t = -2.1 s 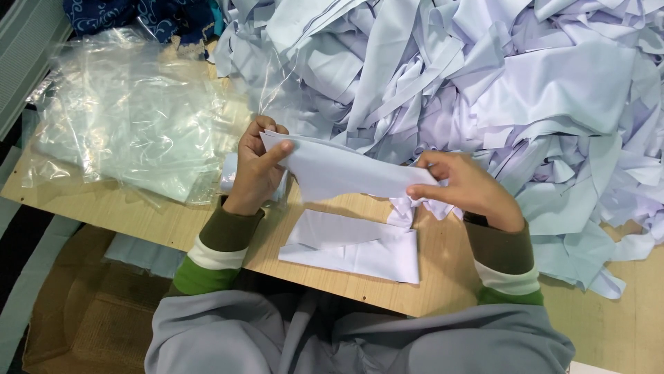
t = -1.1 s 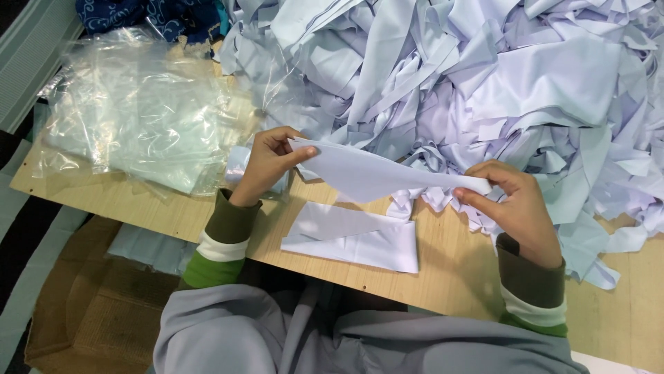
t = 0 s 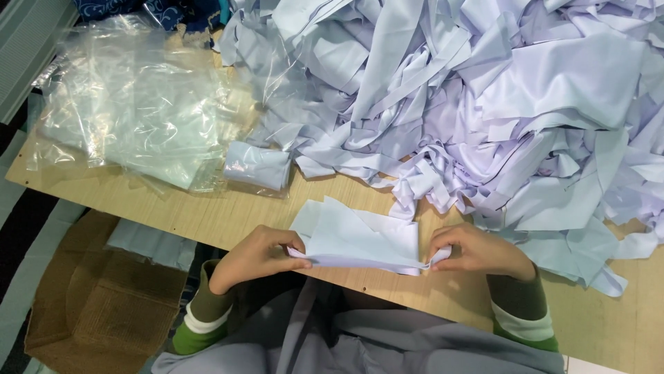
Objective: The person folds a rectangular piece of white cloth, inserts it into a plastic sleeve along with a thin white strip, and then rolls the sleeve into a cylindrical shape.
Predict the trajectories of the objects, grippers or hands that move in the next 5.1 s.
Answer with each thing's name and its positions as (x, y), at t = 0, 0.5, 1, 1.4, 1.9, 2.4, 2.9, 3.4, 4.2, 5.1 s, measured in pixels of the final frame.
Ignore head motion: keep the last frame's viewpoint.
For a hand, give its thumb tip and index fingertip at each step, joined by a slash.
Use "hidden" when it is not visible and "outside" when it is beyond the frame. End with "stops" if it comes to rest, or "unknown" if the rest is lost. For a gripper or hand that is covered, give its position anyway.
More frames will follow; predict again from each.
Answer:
left hand: (310, 265)/(306, 258) (321, 214)/(312, 206) (319, 205)/(314, 194) (329, 249)/(323, 230) (316, 245)/(323, 239) (301, 256)/(307, 250) (306, 255)/(305, 252) (318, 254)/(310, 223) (309, 246)/(303, 215) (306, 259)/(307, 246)
right hand: (431, 267)/(432, 266) (430, 256)/(437, 260) (429, 252)/(443, 255) (427, 254)/(444, 257) (428, 244)/(440, 250) (432, 255)/(434, 248) (447, 255)/(444, 251) (434, 243)/(427, 238) (391, 250)/(391, 237) (411, 260)/(410, 261)

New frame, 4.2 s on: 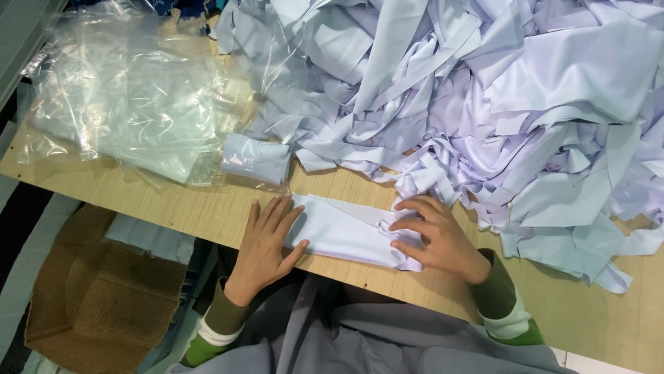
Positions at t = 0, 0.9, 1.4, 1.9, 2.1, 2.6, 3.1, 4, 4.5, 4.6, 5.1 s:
long white cloth piece: hidden hidden hidden hidden hidden hidden hidden (407, 165) (374, 156) (380, 164) (385, 191)
left hand: (310, 239)/(304, 207) (307, 252)/(308, 239) (311, 249)/(307, 228) (335, 216)/(333, 188) (379, 177)/(385, 153) (389, 150)/(396, 139) (384, 145)/(385, 137) (393, 177)/(394, 158) (363, 146)/(361, 151) (364, 155)/(364, 162) (377, 186)/(373, 169)
right hand: (393, 243)/(393, 230) (414, 253)/(413, 254) (416, 249)/(405, 238) (425, 201)/(429, 179) (426, 177)/(426, 151) (417, 151)/(430, 129) (428, 140)/(428, 134) (402, 221)/(398, 216) (422, 190)/(446, 159) (424, 185)/(448, 152) (420, 198)/(422, 187)

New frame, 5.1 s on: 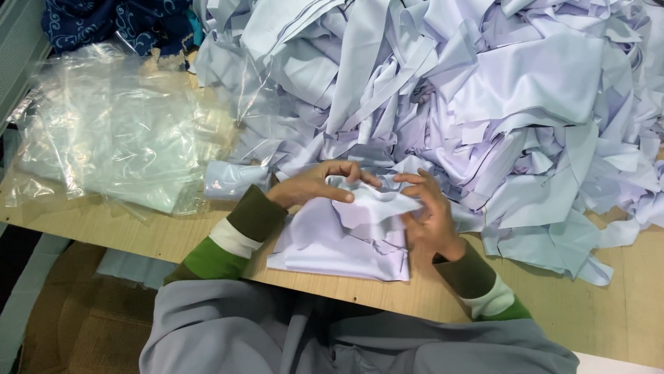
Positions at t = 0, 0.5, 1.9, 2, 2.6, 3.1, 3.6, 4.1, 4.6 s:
long white cloth piece: (363, 206) (385, 202) (402, 185) (404, 185) (365, 182) (384, 227) (373, 268) (370, 260) (373, 256)
left hand: (353, 203)/(349, 187) (323, 196)/(336, 183) (322, 187)/(325, 171) (323, 188)/(327, 170) (302, 172)/(296, 161) (290, 201)/(305, 182) (292, 253)/(298, 232) (293, 246)/(290, 218) (285, 246)/(282, 227)
right hand: (399, 210)/(400, 199) (447, 201)/(447, 186) (505, 185)/(500, 181) (509, 185)/(506, 180) (469, 203)/(471, 201) (498, 246)/(499, 238) (475, 283)/(475, 282) (463, 257)/(460, 255) (469, 245)/(464, 235)

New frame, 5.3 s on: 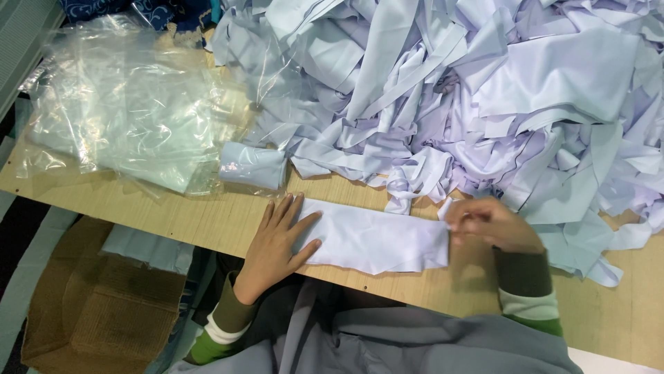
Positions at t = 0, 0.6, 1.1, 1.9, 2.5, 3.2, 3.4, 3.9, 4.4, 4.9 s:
long white cloth piece: (368, 239) (365, 238) (354, 241) (370, 240) (375, 243) (376, 240) (362, 235) stops
thin white cloth strip: (385, 48) (385, 48) (385, 48) (385, 48) (385, 48) (385, 48) (385, 48) (385, 48) (398, 74) (410, 134)
left hand: (320, 240)/(321, 213) (319, 241)/(317, 213) (319, 240)/(317, 213) (348, 236)/(336, 224) (341, 232)/(336, 225) (344, 244)/(340, 225) (331, 217)/(333, 199) (355, 122)/(343, 94) (364, 167)/(357, 157) (351, 244)/(346, 230)
right hand: (466, 226)/(452, 233) (420, 240)/(418, 235) (369, 226)/(362, 217) (412, 225)/(404, 215) (414, 231)/(412, 223) (407, 244)/(403, 232) (421, 192)/(425, 175) (405, 156)/(411, 135) (411, 158)/(415, 136) (398, 190)/(391, 183)

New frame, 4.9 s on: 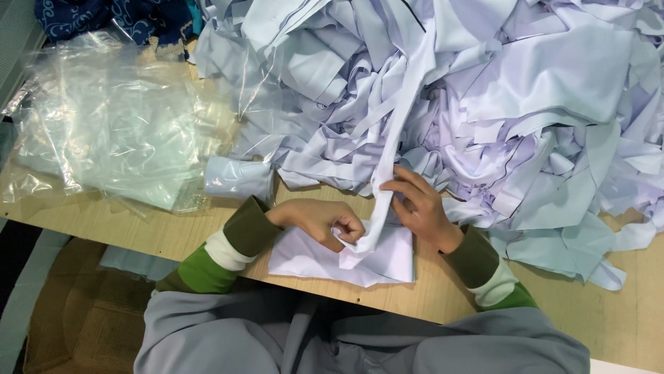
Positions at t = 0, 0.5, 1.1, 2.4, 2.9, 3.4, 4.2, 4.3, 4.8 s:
thin white cloth strip: (394, 140) (371, 194) (379, 220) (356, 194) (336, 149) hidden hidden hidden hidden
wide white cloth piece: (467, 26) (467, 26) (467, 26) (416, 97) (412, 100) (392, 147) (397, 244) (381, 232) (360, 269)
left hand: (343, 251)/(337, 237) (359, 216)/(383, 171) (333, 170)/(356, 148) (349, 174)/(344, 168) (326, 159)/(328, 150) (347, 179)/(354, 151) (324, 204)/(323, 199) (311, 201)/(315, 198) (288, 228)/(290, 226)
right hand: (391, 193)/(383, 186) (358, 265)/(348, 262) (409, 190)/(410, 188) (407, 183)/(405, 164) (414, 170)/(404, 169) (363, 221)/(350, 214) (520, 217)/(509, 237) (501, 230)/(488, 232) (487, 251)/(479, 249)

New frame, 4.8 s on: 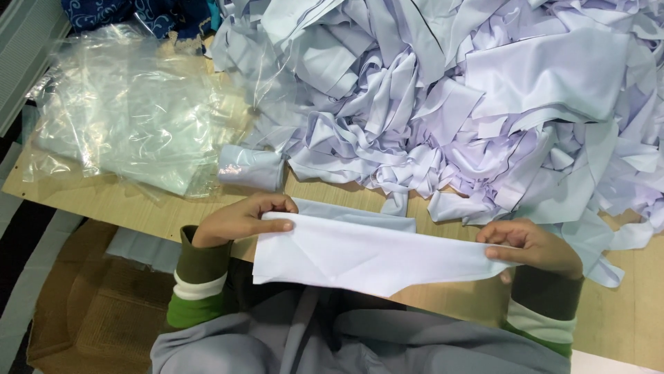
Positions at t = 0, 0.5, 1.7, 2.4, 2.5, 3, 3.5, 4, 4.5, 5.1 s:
wide white cloth piece: (368, 257) (368, 245) (357, 238) (351, 237) (351, 237) (353, 238) (339, 234) (332, 234) stops
left hand: (293, 226)/(294, 225) (295, 211)/(295, 203) (312, 243)/(308, 222) (313, 242)/(309, 221) (312, 242)/(309, 221) (312, 237)/(304, 218) (308, 235)/(286, 233) (317, 237)/(283, 205) (336, 243)/(298, 207) (320, 242)/(293, 206)
right hand: (487, 255)/(479, 253) (472, 241)/(464, 240) (426, 227)/(428, 240) (388, 228)/(382, 213) (407, 249)/(403, 237) (412, 258)/(411, 243) (362, 235)/(361, 232) (347, 239)/(347, 231) (339, 258)/(346, 231) (338, 251)/(338, 226)

